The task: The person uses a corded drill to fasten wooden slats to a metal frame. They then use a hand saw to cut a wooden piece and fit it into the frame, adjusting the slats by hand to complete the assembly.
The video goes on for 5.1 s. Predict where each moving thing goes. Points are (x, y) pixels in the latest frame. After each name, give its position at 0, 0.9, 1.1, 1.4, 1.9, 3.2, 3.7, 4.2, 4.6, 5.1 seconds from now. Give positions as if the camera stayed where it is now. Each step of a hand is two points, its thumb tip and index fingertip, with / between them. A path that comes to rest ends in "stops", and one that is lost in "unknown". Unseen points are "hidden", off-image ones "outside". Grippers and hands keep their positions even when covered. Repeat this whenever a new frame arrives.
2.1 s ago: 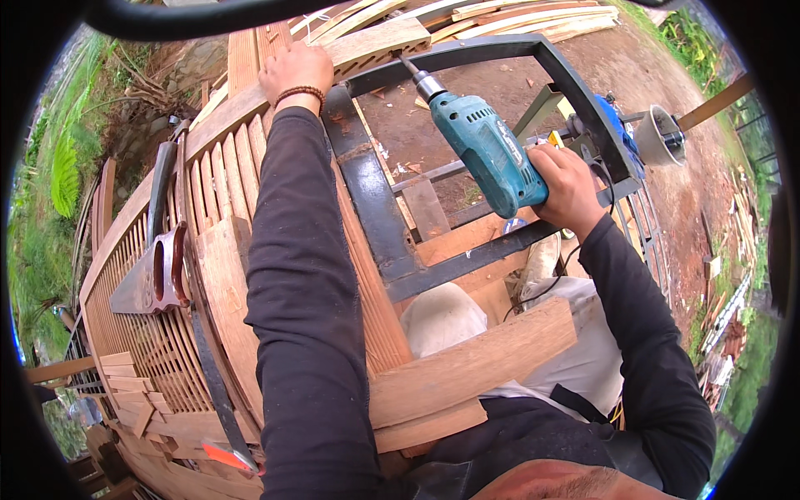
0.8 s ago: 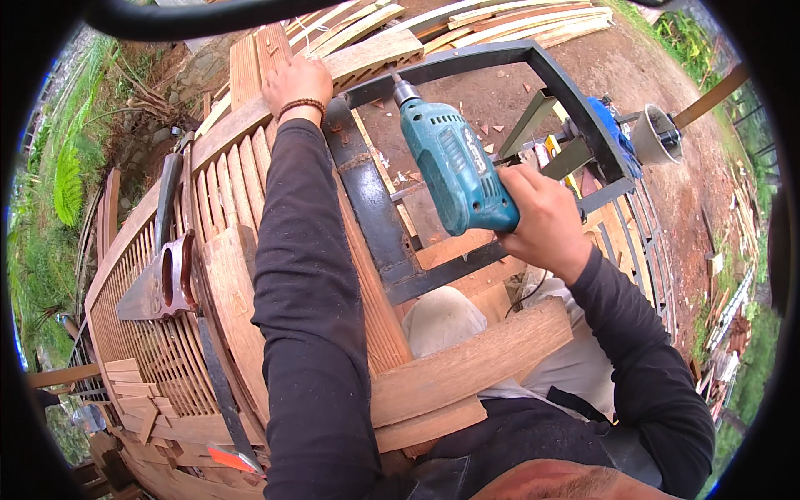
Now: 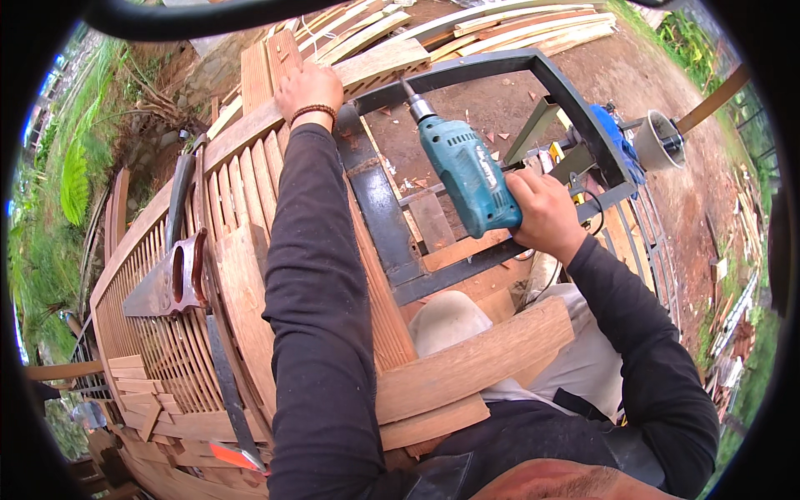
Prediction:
teal corded drill: (466, 172) (461, 174) (453, 169) (472, 170) (443, 168) (490, 150) (476, 171) (495, 149) (497, 149) (502, 159)
right hand: (514, 211)/(508, 188) (509, 212)/(502, 183) (497, 216)/(498, 185) (520, 195)/(513, 173) (486, 221)/(492, 195) (533, 191)/(529, 158) (522, 204)/(517, 177) (545, 176)/(535, 148) (547, 178)/(537, 148) (550, 185)/(540, 157)

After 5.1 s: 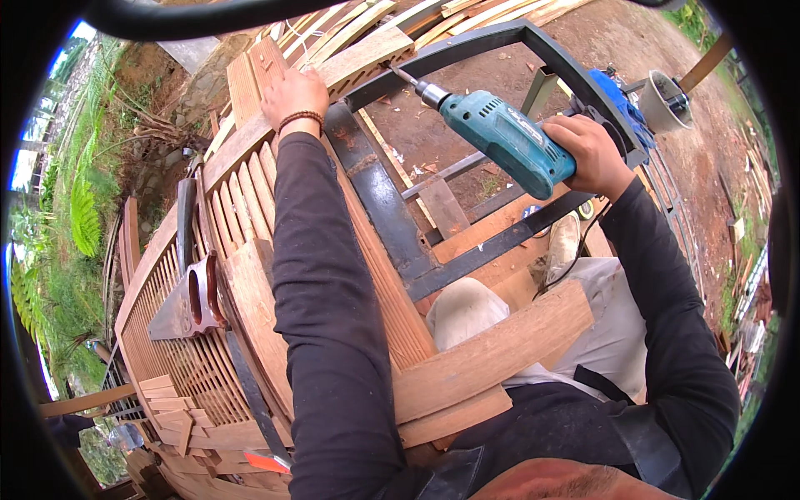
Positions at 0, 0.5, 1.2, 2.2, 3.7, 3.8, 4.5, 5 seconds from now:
teal corded drill: (504, 140) (564, 137) hidden (626, 238) (565, 273) (565, 275) (553, 281) (593, 340)
metal drill bit: (404, 76) (394, 83) (407, 80) (353, 177) (415, 169) (415, 166) (417, 192) (388, 315)
left hand: (310, 71)/(291, 79) (309, 71)/(293, 79) (396, 60)/(406, 77) (383, 183)/(390, 178) (429, 164)/(447, 176) (434, 165)/(448, 177) (443, 178)/(455, 188) (551, 348)/(580, 237)
right hand: (557, 162)/(543, 134) (606, 179)/(604, 136) (746, 376)/(756, 364) (631, 298)/(632, 273) (599, 282)/(609, 261) (600, 284)/(610, 263) (591, 282)/(595, 262) (602, 328)/(629, 310)

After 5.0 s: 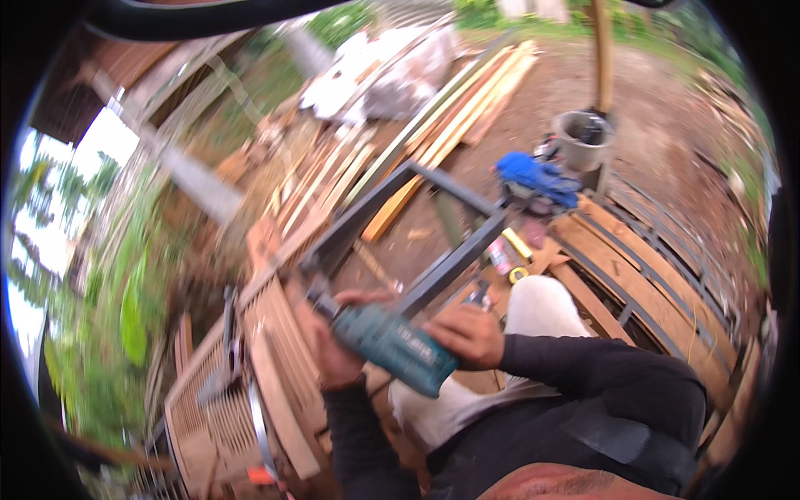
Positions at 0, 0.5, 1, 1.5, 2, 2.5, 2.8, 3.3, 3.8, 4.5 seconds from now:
teal corded drill: (390, 345) (397, 432) outside outside outside (463, 499) hidden hidden hidden hidden
metal drill bit: (295, 339) (254, 397) outside outside outside hidden hidden hidden hidden hidden
thick pale wooden plank: (280, 397) (280, 397) (280, 397) (280, 397) (280, 397) (280, 397) (280, 397) (273, 396) (312, 316) (339, 282)
left hand: (308, 324)/(351, 293) (357, 442)/(352, 410) outside outside outside (467, 499)/outside outside (296, 417)/(270, 426) (325, 337)/(295, 352) (358, 294)/(326, 312)
right hand: (441, 349)/(423, 326) (423, 267)/(409, 251) (415, 288)/(433, 281) (420, 276)/(432, 268) (422, 277)/(437, 267) (426, 273)/(441, 264) (418, 284)/(436, 275) (413, 292)/(432, 282) stops

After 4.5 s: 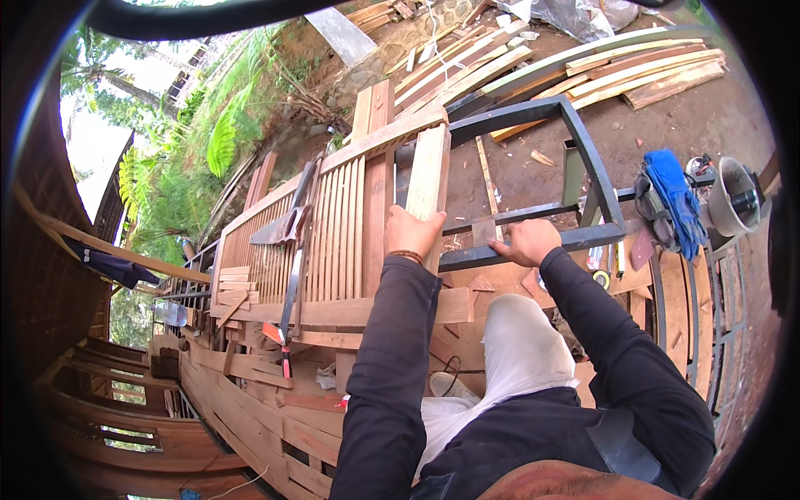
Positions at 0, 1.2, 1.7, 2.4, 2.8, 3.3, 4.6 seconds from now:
thick pale wooden plank: (426, 194) (432, 200) (432, 211) (436, 208) stops
left hand: (440, 216)/(401, 215) (445, 204)/(408, 208) (443, 297)/(427, 284) (444, 292)/(424, 297) (437, 297)/(428, 297) (436, 301)/(425, 304) (434, 291)/(423, 298)
right hand: (494, 242)/(521, 242) (491, 245)/(517, 242) (494, 242)/(520, 238) (498, 243)/(526, 240) (479, 207)/(478, 208) (436, 180)/(435, 172) (437, 177)/(427, 188)

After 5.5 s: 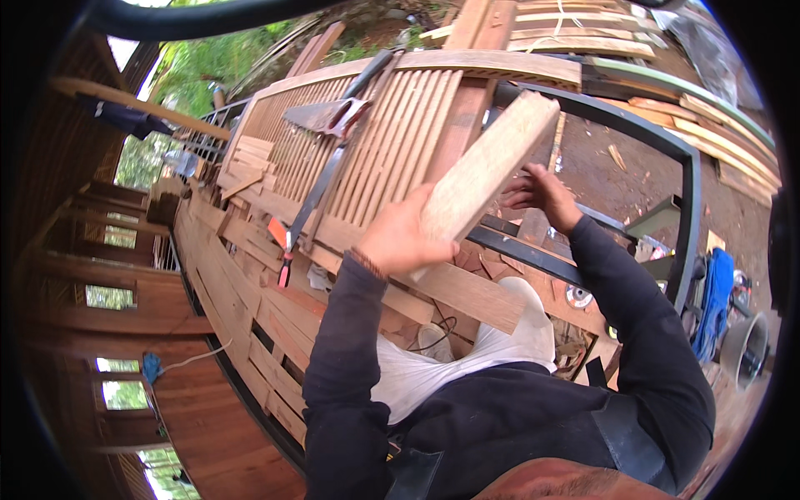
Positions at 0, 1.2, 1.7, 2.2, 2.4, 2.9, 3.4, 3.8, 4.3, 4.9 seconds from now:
thick pale wooden plank: (485, 171) (385, 255) (380, 251) (389, 233) (365, 244) (365, 226) (339, 243) (334, 252) stops
hand saw with reddish-brown handle: (328, 117) (318, 117) (317, 120) (526, 197) (513, 254) (453, 283) (467, 270) (453, 282) (452, 295) (450, 301)
left hand: (449, 249)/(429, 187) (332, 316)/(322, 277) (328, 302)/(322, 266) (347, 272)/(339, 229) (431, 238)/(409, 182) (380, 240)/(360, 202) (420, 217)/(402, 180) (429, 221)/(400, 184) stops
right hand: (538, 163)/(511, 168) (366, 128)/(357, 115) (355, 122)/(355, 113) (546, 302)/(557, 299) (530, 333)/(541, 328) (475, 345)/(485, 325) (486, 340)/(494, 327) (482, 351)/(492, 343) (481, 365)/(494, 367) (476, 373)/(489, 377)

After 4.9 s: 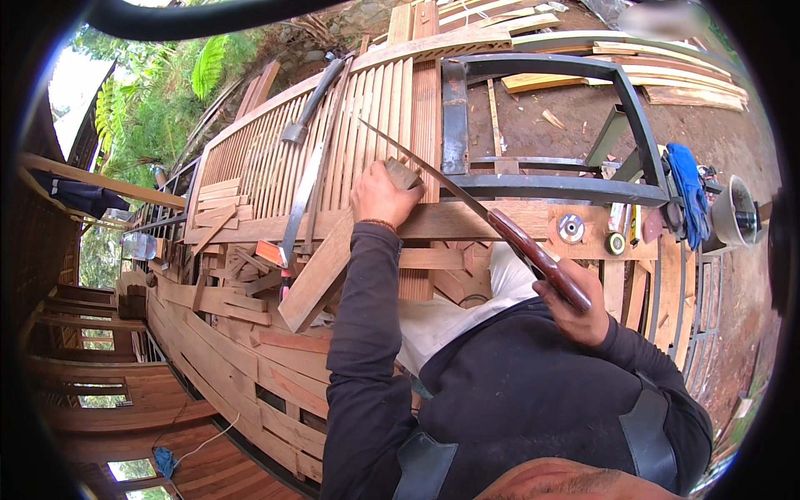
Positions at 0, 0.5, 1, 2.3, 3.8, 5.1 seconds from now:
thick pale wooden plank: (335, 254) (335, 257) (333, 257) (333, 250) (378, 174) (337, 247)
hand saw with reddish-brown handle: (486, 214) (477, 208) (492, 218) (456, 184) (429, 181) (451, 182)
right hand: (534, 288)/(547, 287) (526, 281)/(539, 283) (541, 286)/(551, 286) (512, 251)/(518, 249) (480, 249)/(475, 235) (514, 258)/(513, 250)

